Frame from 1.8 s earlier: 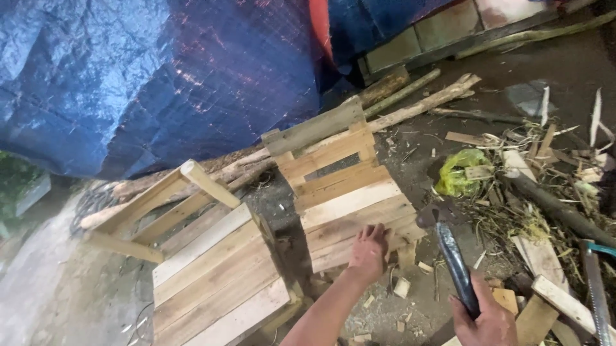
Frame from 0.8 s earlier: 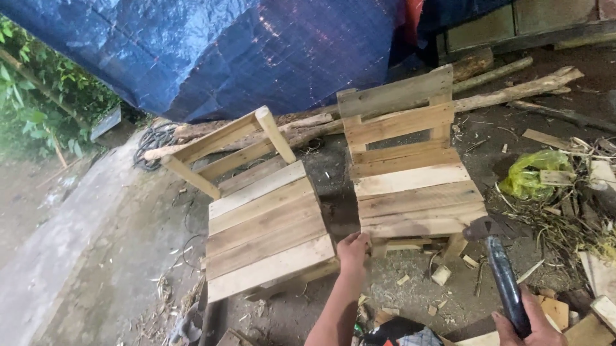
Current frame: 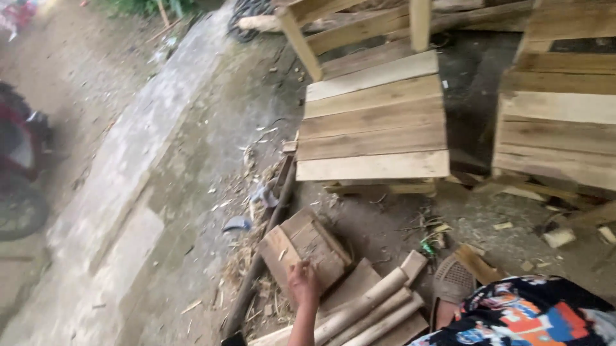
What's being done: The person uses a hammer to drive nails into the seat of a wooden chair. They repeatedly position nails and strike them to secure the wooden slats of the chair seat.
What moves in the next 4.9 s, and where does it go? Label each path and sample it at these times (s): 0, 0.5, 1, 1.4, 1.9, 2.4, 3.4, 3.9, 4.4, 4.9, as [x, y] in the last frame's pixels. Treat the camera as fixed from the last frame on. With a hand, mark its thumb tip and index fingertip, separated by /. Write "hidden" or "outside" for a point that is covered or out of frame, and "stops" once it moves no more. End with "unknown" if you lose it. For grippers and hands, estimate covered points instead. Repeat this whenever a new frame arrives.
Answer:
claw hammer with black handle: hidden hidden outside [597, 203] [588, 194] [599, 195] outside [597, 198] [592, 198] [573, 197]
small metal nail: hidden hidden hidden hidden [544, 224] [562, 217] [507, 155] stops
left hand: [311, 265]/[311, 262] [317, 251]/[313, 252] [328, 250]/[329, 256] [513, 240]/[515, 240] [562, 229]/[558, 230] [565, 222]/[566, 214] [517, 159]/[515, 158] [510, 166]/[517, 160] [510, 166]/[517, 159] [502, 171]/[510, 167]

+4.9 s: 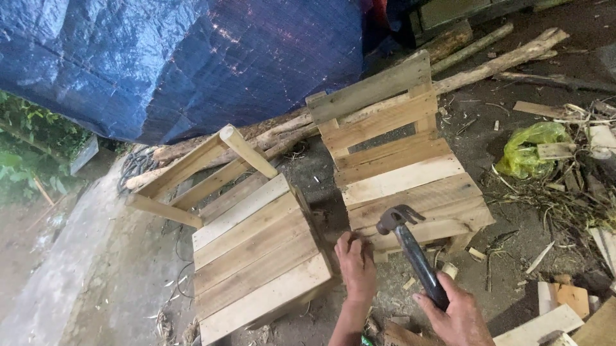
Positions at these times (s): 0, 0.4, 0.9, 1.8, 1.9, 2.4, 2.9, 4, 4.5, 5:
claw hammer with black handle: [415, 256] [403, 260] [403, 259] [408, 257] [408, 254] [408, 258] [405, 256] [416, 260] stops
left hand: [363, 255]/[365, 250] [364, 248]/[360, 237] [367, 250]/[364, 242] [367, 249]/[366, 244] [370, 253]/[368, 245] [369, 254]/[364, 242] [371, 253]/[359, 239] [369, 253]/[372, 249] [363, 242]/[359, 240] [370, 249]/[369, 245]
right hand: [416, 296]/[426, 284] [412, 299]/[422, 276] [414, 298]/[425, 269] [418, 296]/[427, 270] [419, 296]/[429, 268] [418, 299]/[430, 268] [417, 297]/[426, 266] [427, 297]/[436, 268] stops

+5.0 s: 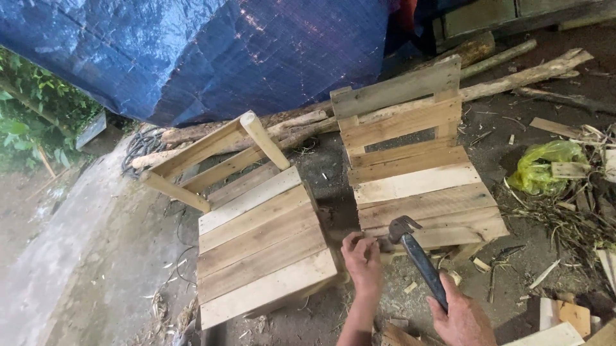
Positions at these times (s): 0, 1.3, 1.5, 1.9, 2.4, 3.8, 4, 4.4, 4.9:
claw hammer with black handle: [421, 260] [412, 255] [407, 258] [408, 257] [412, 260] [412, 260] [411, 254] [410, 255] [412, 260]
left hand: [379, 246]/[378, 243] [373, 248]/[368, 238] [371, 244]/[367, 237] [375, 246]/[375, 246] [372, 248]/[363, 237] [378, 255]/[377, 242] [379, 251]/[376, 240] [378, 251]/[372, 239] [380, 249]/[363, 241]
right hand: [429, 299]/[442, 274] [422, 295]/[431, 265] stops

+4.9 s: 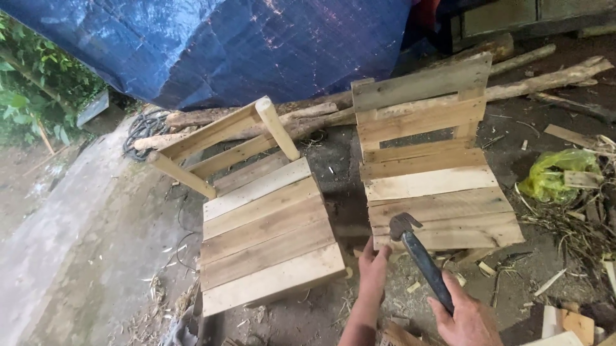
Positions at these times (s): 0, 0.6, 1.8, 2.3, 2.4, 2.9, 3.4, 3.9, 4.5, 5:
claw hammer with black handle: [422, 259] [425, 256] [420, 259] [422, 258] [425, 257] [461, 259] [496, 259] [438, 261] [427, 255] [433, 253]
left hand: [391, 246]/[372, 237] [391, 246]/[375, 234] [378, 239]/[378, 234] [380, 239]/[382, 233] [380, 240]/[382, 231] [411, 246]/[368, 252] [450, 237]/[451, 238] [452, 232]/[447, 233] [454, 235]/[453, 235] [455, 237]/[452, 241]
right hand: [430, 300]/[442, 270] [431, 298]/[442, 270] [428, 298]/[442, 271] [427, 299]/[440, 271] [429, 296]/[443, 270] [458, 297]/[478, 282] [487, 303]/[510, 284] [449, 303]/[458, 264] [436, 293]/[442, 256] [438, 294]/[449, 259]

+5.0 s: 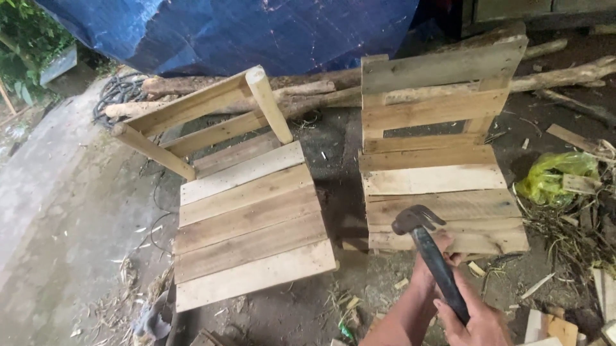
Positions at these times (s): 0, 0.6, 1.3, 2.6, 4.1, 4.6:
claw hammer with black handle: [434, 258] [498, 283] [488, 274] [550, 270] [447, 259] [431, 260]
left hand: [454, 239]/[450, 242] [394, 257]/[385, 237] [381, 218]/[366, 207] [392, 211]/[365, 194] [408, 250]/[366, 212] [401, 250]/[365, 214]
right hand: [437, 302]/[451, 265] [484, 327]/[503, 299] [478, 311]/[500, 292] [526, 264]/[527, 265] [440, 305]/[452, 279] [425, 302]/[430, 278]

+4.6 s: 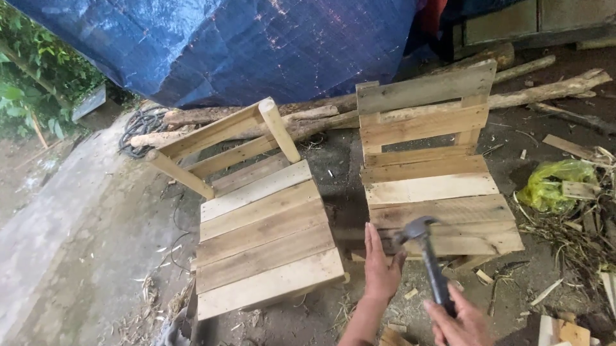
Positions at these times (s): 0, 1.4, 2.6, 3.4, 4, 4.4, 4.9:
claw hammer with black handle: [431, 264] [433, 262] [429, 258] [413, 237] [408, 241] [412, 231] [422, 243]
right hand: [427, 304]/[432, 282] [435, 303]/[448, 273] [434, 299]/[446, 271] [428, 283]/[433, 238] [431, 290]/[431, 246] [430, 276]/[431, 233] [439, 289]/[434, 250]

